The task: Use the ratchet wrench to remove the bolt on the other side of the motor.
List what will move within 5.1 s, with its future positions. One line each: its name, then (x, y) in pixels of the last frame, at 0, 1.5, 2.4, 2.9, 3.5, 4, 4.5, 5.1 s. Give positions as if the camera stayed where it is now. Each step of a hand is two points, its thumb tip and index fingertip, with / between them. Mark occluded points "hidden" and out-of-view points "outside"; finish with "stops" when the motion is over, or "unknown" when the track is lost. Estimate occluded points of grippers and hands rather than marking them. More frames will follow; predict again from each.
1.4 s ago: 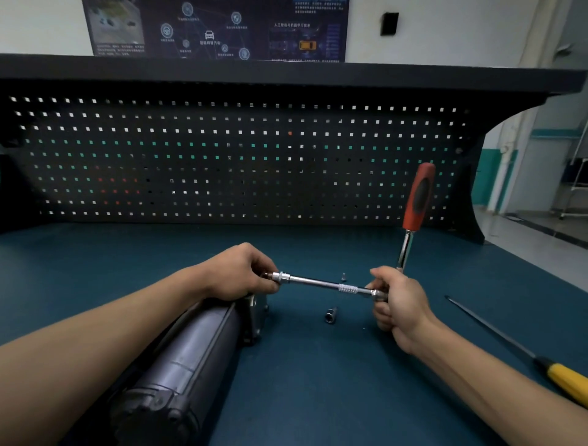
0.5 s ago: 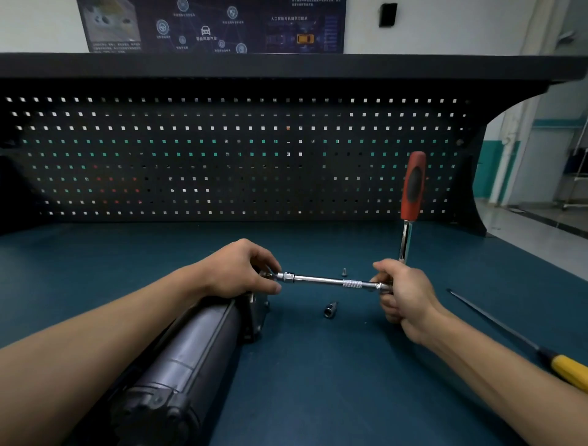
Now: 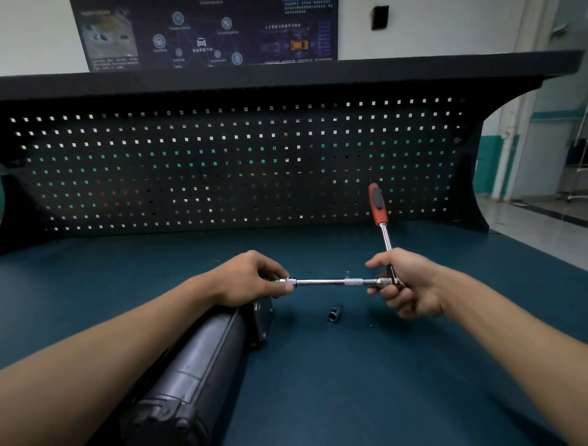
red-handled ratchet wrench with extension bar: (388, 244) (401, 242) (399, 242) (404, 277) (403, 257) (394, 244) (396, 248) (405, 290)
left hand: (296, 286)/(290, 290) (289, 282)/(283, 291) (292, 285)/(285, 292) (303, 281)/(299, 291) (300, 281)/(292, 292) (300, 282)/(287, 293) (301, 285)/(296, 291) (309, 281)/(306, 294)
right hand: (364, 268)/(369, 294) (368, 239)/(368, 279) (357, 274)/(370, 289) (363, 282)/(370, 283) (357, 268)/(365, 282) (364, 250)/(368, 282) (362, 260)/(369, 284) (363, 283)/(362, 276)

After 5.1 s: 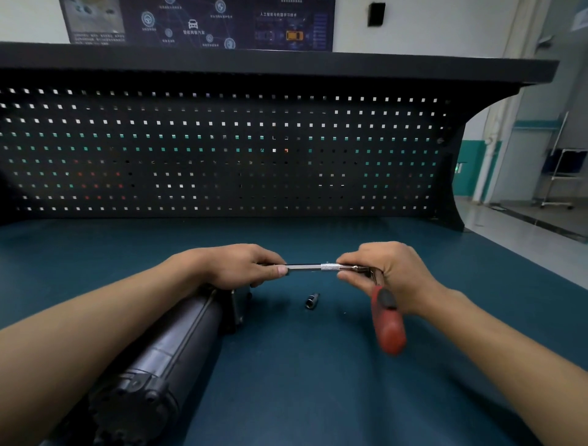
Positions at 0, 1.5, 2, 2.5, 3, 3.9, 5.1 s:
red-handled ratchet wrench with extension bar: (379, 279) (377, 240) (377, 273) (376, 294) (376, 253) (373, 241) (371, 232)
right hand: (339, 271)/(339, 265) (333, 261)/(342, 275) (332, 259)/(335, 256) (339, 269)/(339, 258) (332, 264)/(348, 281) (332, 264)/(343, 284) (340, 233)/(337, 280)

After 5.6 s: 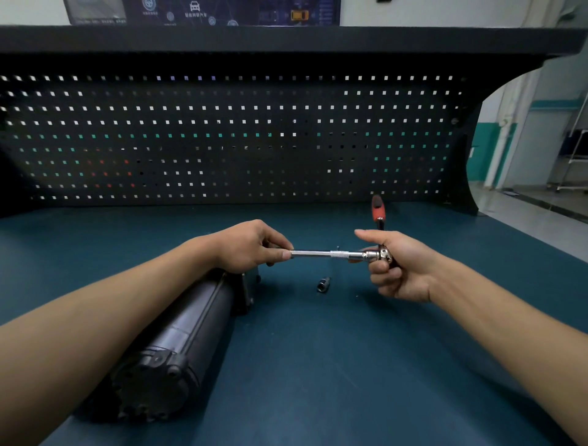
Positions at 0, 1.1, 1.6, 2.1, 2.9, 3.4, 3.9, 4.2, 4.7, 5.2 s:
red-handled ratchet wrench with extension bar: (380, 230) (384, 249) (387, 244) (386, 215) (375, 247) (386, 221) (384, 253) (388, 266) (387, 281) (389, 224)
right hand: (350, 235)/(354, 260) (349, 256)/(356, 252) (342, 250)/(346, 253) (352, 223)/(348, 254) (359, 227)/(352, 259) (349, 245)/(358, 262) (358, 254)/(355, 255) (350, 252)/(349, 245) (348, 262)/(346, 244) (354, 230)/(349, 260)

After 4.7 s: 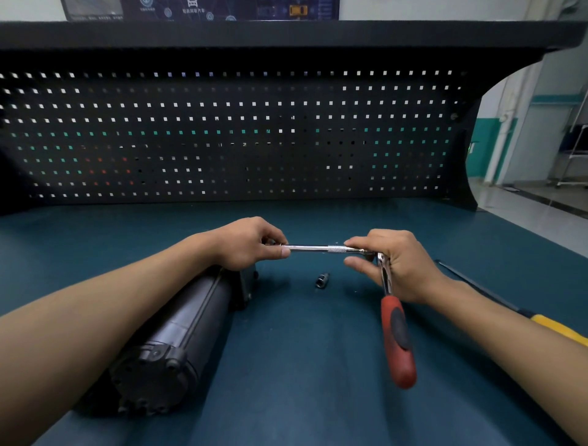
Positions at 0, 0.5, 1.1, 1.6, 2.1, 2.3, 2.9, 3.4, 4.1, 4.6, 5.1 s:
red-handled ratchet wrench with extension bar: (385, 276) (387, 220) (376, 225) (386, 218) (381, 257) (383, 274) (387, 227) (378, 225) (383, 215) (386, 270) (386, 271)
right hand: (346, 258)/(344, 240) (352, 225)/(348, 256) (358, 217)/(356, 249) (347, 245)/(352, 253) (347, 260)/(351, 254) (348, 256)/(345, 241) (349, 238)/(345, 253) (353, 227)/(346, 264) (346, 237)/(360, 255) (347, 264)/(346, 253) (348, 256)/(347, 245)

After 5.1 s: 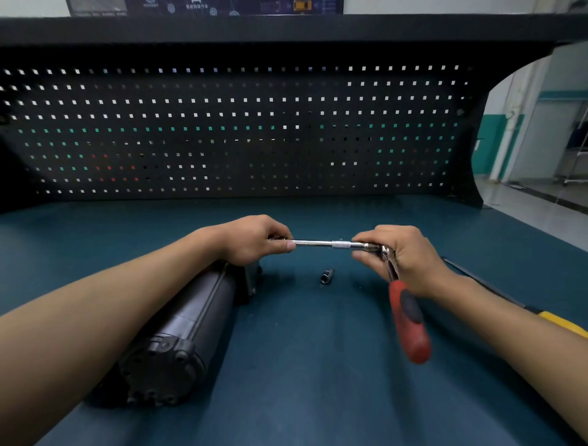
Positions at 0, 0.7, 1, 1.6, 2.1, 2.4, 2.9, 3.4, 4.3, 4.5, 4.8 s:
red-handled ratchet wrench with extension bar: (391, 268) (387, 213) (382, 220) (390, 212) (390, 258) (388, 267) (386, 272) (390, 217) (387, 223) (390, 218) (392, 215)
right hand: (353, 253)/(352, 241) (355, 220)/(354, 252) (361, 221)/(355, 255) (350, 232)/(363, 251) (351, 255)/(354, 251) (353, 255)/(355, 247) (351, 255)/(351, 248) (349, 226)/(354, 258) (353, 232)/(365, 251) (348, 238)/(363, 253) (348, 240)/(359, 258)

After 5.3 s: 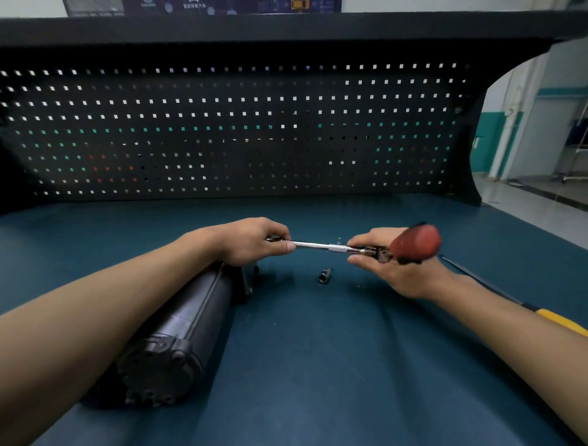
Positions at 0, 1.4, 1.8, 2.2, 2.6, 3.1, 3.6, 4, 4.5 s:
red-handled ratchet wrench with extension bar: (389, 252) (392, 199) (380, 229) (389, 218) (393, 225) (387, 267) (386, 240) (382, 215) (379, 243)
left hand: (297, 245)/(286, 254) (303, 250)/(275, 254) (303, 253)/(273, 257) (301, 255)/(270, 257) (297, 253)/(268, 257) stops
right hand: (348, 258)/(347, 246) (365, 206)/(360, 244) (361, 238)/(358, 262) (355, 240)/(365, 254) (352, 239)/(361, 255) (354, 244)/(351, 239) (352, 241)/(374, 258) (350, 233)/(350, 265) (353, 236)/(355, 262)

